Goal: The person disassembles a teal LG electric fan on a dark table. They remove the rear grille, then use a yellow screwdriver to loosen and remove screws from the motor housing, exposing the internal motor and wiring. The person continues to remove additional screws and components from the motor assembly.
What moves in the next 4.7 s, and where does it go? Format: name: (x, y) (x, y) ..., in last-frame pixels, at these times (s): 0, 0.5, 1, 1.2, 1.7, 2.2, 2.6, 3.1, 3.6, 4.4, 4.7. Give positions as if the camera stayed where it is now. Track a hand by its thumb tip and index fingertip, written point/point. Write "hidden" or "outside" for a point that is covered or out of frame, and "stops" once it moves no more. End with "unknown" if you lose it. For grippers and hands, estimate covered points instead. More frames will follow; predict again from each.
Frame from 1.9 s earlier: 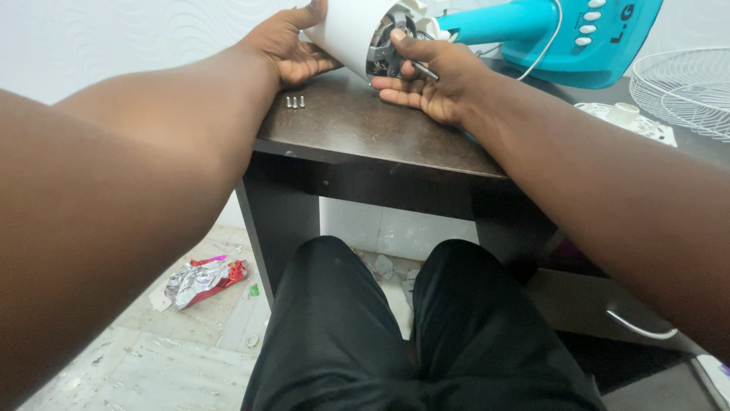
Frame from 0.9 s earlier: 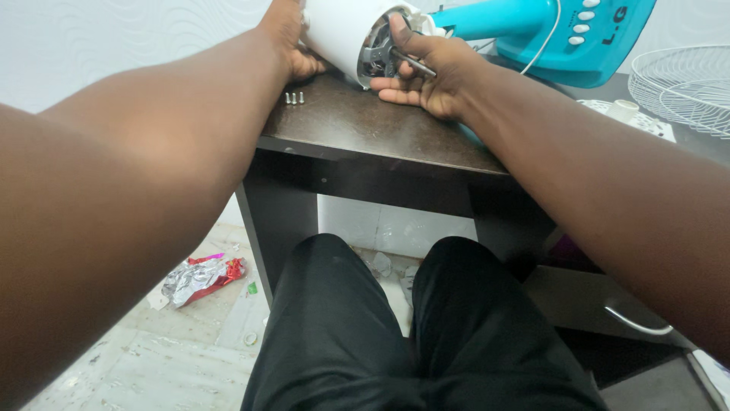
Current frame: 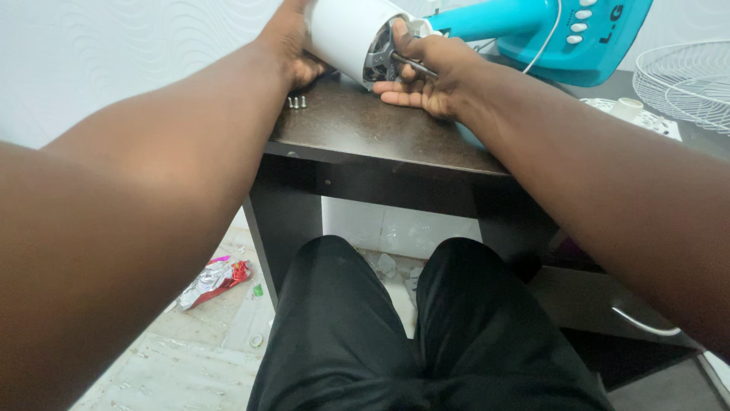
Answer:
white plastic motor cover: (348, 32) (351, 30) (349, 32) (349, 32) (345, 35) (352, 32) (344, 34) (343, 33) (328, 31) (263, 18) (294, 13)
left hand: outside/(327, 11) outside/(290, 5) outside/(302, 6) outside/(303, 8) outside/(330, 11) (322, 4)/(328, 26) outside/(310, 34) outside/(317, 21) outside/(284, 10) outside/(217, 2) outside
right hand: (395, 28)/(403, 53) (401, 31)/(405, 50) (386, 45)/(386, 57) (389, 44)/(390, 55) (390, 46)/(393, 59) (393, 41)/(392, 56) (390, 43)/(390, 59) (390, 44)/(391, 60) (394, 46)/(395, 60) (383, 53)/(400, 66) (395, 42)/(418, 77)

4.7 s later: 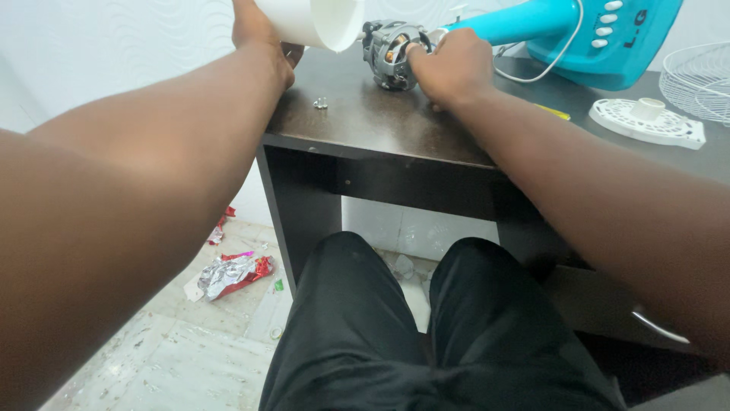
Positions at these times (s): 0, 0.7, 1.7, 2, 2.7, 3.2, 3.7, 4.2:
white plastic motor cover: (313, 18) (487, 18) outside outside (712, 65) stops
metal fan motor with wires: (394, 54) (410, 49) (410, 49) (410, 49) (410, 49) (410, 49) (410, 49) (393, 54)
yellow screwdriver: (552, 113) (552, 113) (552, 113) (552, 113) (552, 113) (552, 113) (502, 77) (472, 42)
left hand: outside/(271, 1) outside outside (728, 0)/(680, 17) outside outside (375, 18)/(363, 42) (379, 26)/(357, 21)
right hand: (409, 45)/(430, 79) outside/(511, 3) outside outside outside (529, 78)/(537, 69) (498, 81)/(501, 86) (469, 40)/(466, 63)

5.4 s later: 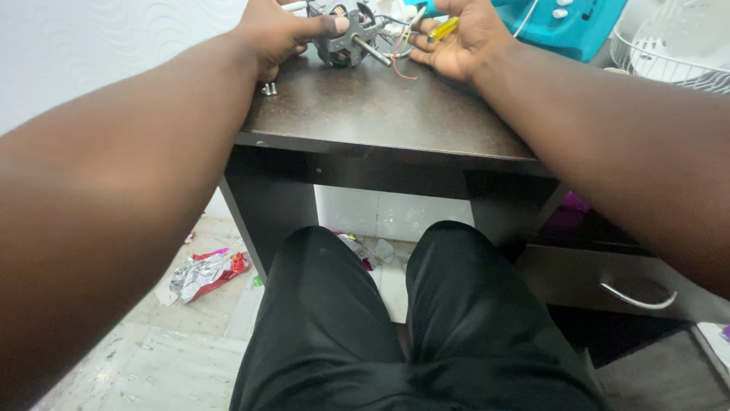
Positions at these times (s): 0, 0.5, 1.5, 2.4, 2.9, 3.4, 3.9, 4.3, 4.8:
metal fan motor with wires: (344, 34) (329, 33) (340, 32) (318, 26) (322, 25) (324, 24) (324, 26) (305, 19) (294, 18)
yellow screwdriver: (440, 31) (447, 34) (436, 9) (444, 8) (396, 20) (404, 16) (423, 9) (420, 10) (409, 9)
left hand: (339, 32)/(325, 19) (321, 32)/(289, 24) (339, 64)/outside (317, 49)/(297, 3) (324, 45)/(301, 2) outside (282, 7)/(279, 2) outside/(252, 1) outside
right hand: (438, 1)/(420, 12) (443, 4)/(446, 9) (402, 33)/(427, 22) (411, 34)/(432, 18) (366, 51)/(401, 46) (377, 53)/(411, 42) (392, 35)/(419, 32) (391, 34)/(421, 35) (388, 34)/(412, 37)

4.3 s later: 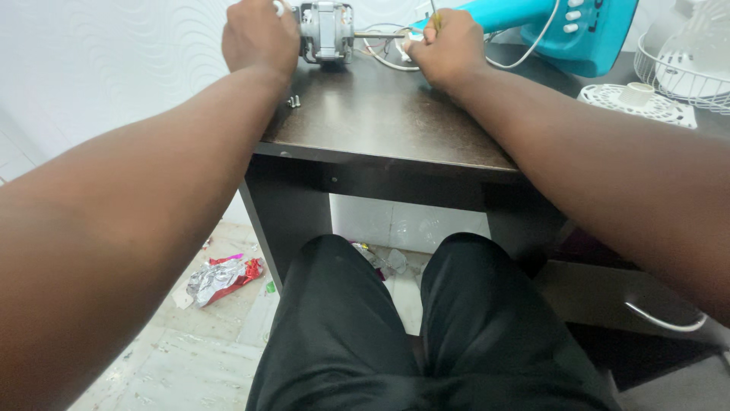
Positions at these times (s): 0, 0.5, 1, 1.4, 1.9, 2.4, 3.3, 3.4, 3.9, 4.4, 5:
metal fan motor with wires: (324, 32) (313, 31) (309, 30) (328, 34) (332, 34) (327, 37) (320, 35) (321, 35) (335, 29) (370, 36) (376, 36)
yellow screwdriver: (437, 22) (426, 22) (421, 23) (421, 25) (419, 26) (413, 31) (436, 15) (437, 15) (427, 18) (399, 19) (416, 18)
left hand: (284, 7)/(274, 16) outside/(267, 9) (263, 0)/outside outside (311, 20)/(294, 10) (296, 17)/(285, 11) (288, 9)/(280, 13) (286, 7)/(266, 6) (299, 7)/(282, 20) (351, 28)/(328, 31) (365, 66)/(337, 7)
right hand: (408, 46)/(438, 46) (405, 45)/(428, 48) (398, 45)/(422, 49) (396, 46)/(421, 51) (400, 49)/(422, 49) (400, 58)/(421, 48) (415, 43)/(428, 32) (417, 36)/(431, 30) (403, 44)/(426, 38) (365, 62)/(393, 24) (388, 51)/(414, 24)

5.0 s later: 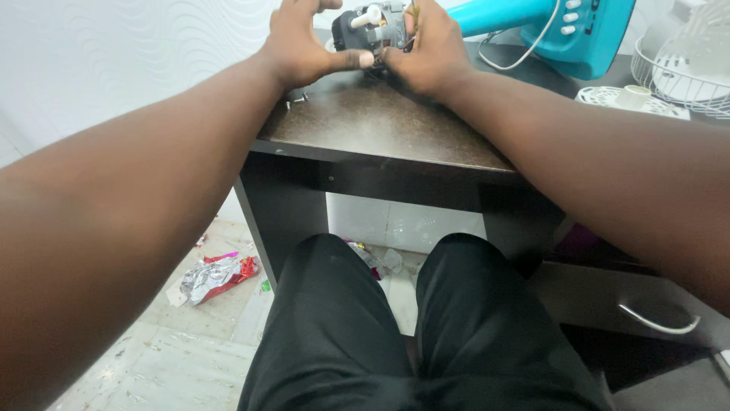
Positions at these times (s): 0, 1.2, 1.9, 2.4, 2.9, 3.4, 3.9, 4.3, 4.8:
yellow screwdriver: (414, 18) (420, 21) (420, 45) (421, 61) (435, 32) (454, 19) (450, 18) (447, 45) (429, 31)
left hand: (363, 66)/(335, 7) (358, 47)/(344, 17) (364, 67)/(345, 35) (367, 69)/(345, 20) (363, 70)/(335, 7) (362, 56)/(356, 18) (350, 58)/(334, 32) (344, 28)/(334, 29) (347, 31)/(336, 29)
right hand: (386, 52)/(412, 24) (391, 29)/(408, 33) (401, 13)/(400, 26) (399, 14)/(392, 28) (402, 9)/(417, 30) (419, 21)/(446, 31) (422, 29)/(432, 32) (434, 27)/(436, 36) (445, 37)/(447, 51)

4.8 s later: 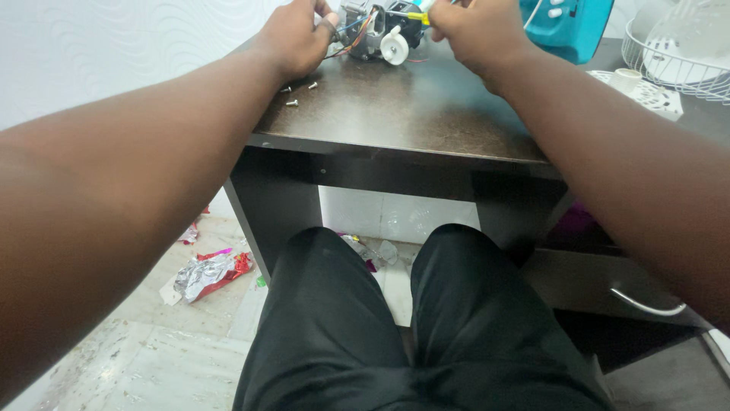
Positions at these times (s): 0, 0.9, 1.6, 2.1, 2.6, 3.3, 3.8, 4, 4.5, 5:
left hand: (337, 18)/(326, 17) (350, 35)/outside (345, 30)/(337, 1) (347, 31)/(335, 14) (339, 30)/(336, 20) (339, 23)/(348, 11) (341, 22)/(351, 13) (341, 21)/(353, 16) (340, 21)/(353, 23) (338, 23)/(350, 25)
right hand: (436, 23)/(438, 38) (441, 12)/(442, 24) (418, 26)/(432, 19) (433, 24)/(431, 38) (424, 15)/(425, 44) (410, 17)/(429, 14) (428, 17)/(427, 45) (421, 8)/(427, 34) (411, 20)/(427, 3) (416, 24)/(431, 12)

